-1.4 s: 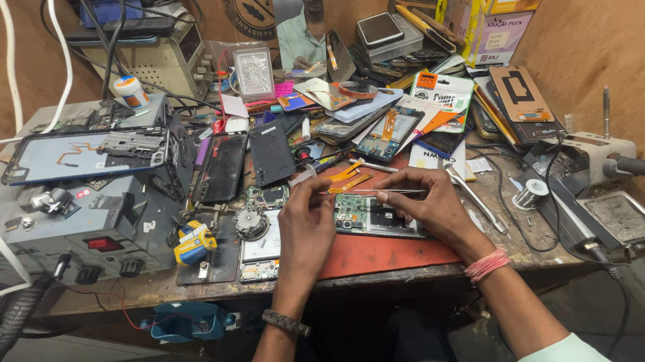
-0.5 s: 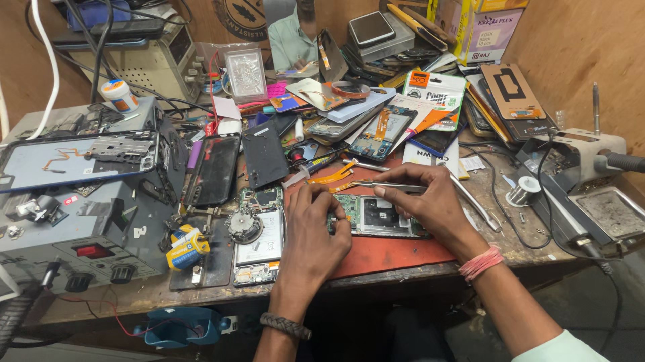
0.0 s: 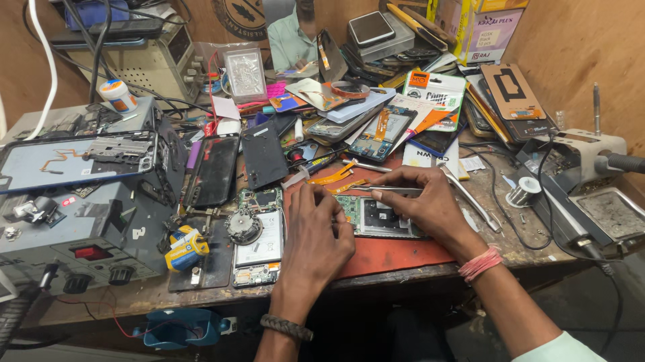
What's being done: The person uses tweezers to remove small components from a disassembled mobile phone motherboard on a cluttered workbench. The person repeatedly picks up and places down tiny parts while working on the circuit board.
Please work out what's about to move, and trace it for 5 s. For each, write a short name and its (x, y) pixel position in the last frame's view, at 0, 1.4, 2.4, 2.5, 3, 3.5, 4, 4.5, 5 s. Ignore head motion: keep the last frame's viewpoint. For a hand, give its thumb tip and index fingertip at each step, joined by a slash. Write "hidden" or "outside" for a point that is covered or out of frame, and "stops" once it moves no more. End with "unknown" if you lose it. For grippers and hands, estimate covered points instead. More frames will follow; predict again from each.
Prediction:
left hand: (339, 221)/(335, 214) (346, 222)/(332, 220) (337, 219)/(335, 213) (336, 219)/(338, 212) (332, 215)/(338, 212) (334, 219)/(333, 213) (335, 223)/(336, 216) (332, 221)/(335, 209) (349, 234)/(345, 219)

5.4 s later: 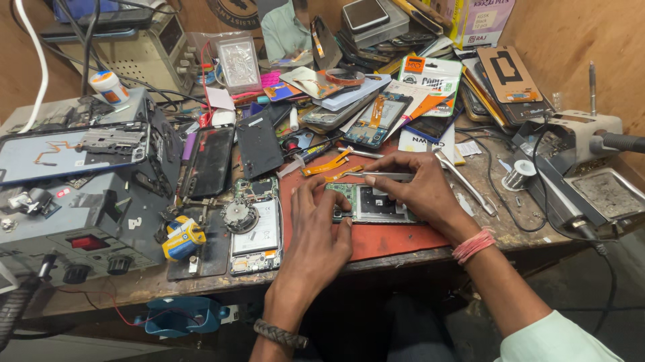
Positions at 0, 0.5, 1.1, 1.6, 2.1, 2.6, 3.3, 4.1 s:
left hand: (346, 222)/(343, 205) (355, 215)/(350, 213) (358, 218)/(354, 218) (363, 214)/(357, 216) (355, 206)/(359, 206) (358, 211)/(356, 213) (349, 216)/(346, 213) (349, 204)/(345, 199)

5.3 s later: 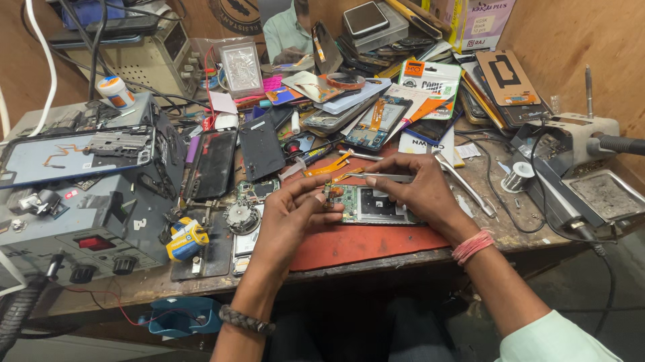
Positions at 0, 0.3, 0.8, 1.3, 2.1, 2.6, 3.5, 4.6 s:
small camera module with orange flex: hidden (335, 215) (335, 215) (336, 215) (340, 216) (321, 231) (308, 234) (313, 233)
left hand: (320, 195)/(330, 179) (314, 195)/(318, 179) (323, 208)/(327, 194) (331, 227)/(328, 217) (333, 228)/(330, 213) (317, 241)/(315, 231) (327, 230)/(311, 201) (302, 215)/(300, 205)

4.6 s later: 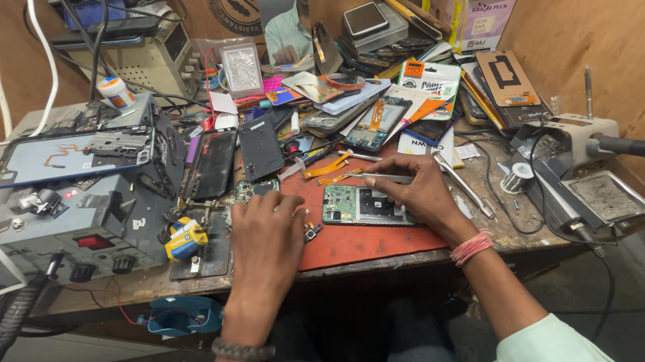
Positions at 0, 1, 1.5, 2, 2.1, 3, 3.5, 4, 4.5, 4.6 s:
metal tweezers: (380, 176) (382, 174) (391, 166) (384, 174) (386, 174) (392, 165) (394, 166) (396, 167) (388, 177) (386, 178)
left hand: (302, 214)/(300, 204) (309, 203)/(315, 178) (310, 207)/(320, 176) (315, 211)/(320, 181) (313, 212)/(319, 183) (329, 207)/(320, 180) (334, 223)/(328, 176) (318, 213)/(333, 198) (329, 219)/(333, 200) (339, 218)/(333, 200)
right hand: (369, 182)/(368, 174) (372, 182)/(371, 171) (378, 176)/(377, 165) (370, 186)/(366, 173) (373, 186)/(370, 175) (381, 175)/(376, 168) (382, 176)/(377, 170) (381, 178)/(376, 172) (372, 190)/(368, 179) (372, 192)/(368, 181)

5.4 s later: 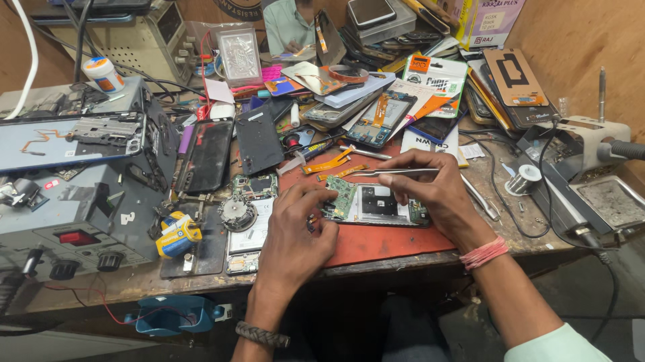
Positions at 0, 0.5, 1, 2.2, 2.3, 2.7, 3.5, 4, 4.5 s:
metal tweezers: (398, 171) (408, 161) (403, 173) (402, 196) stops
left hand: (322, 221)/(332, 195) (322, 218)/(332, 196) (324, 219)/(331, 198) (344, 215)/(334, 195) stops
right hand: (385, 181)/(383, 173) (403, 163)/(398, 163) (390, 179)/(380, 167) (383, 196)/(383, 192) stops

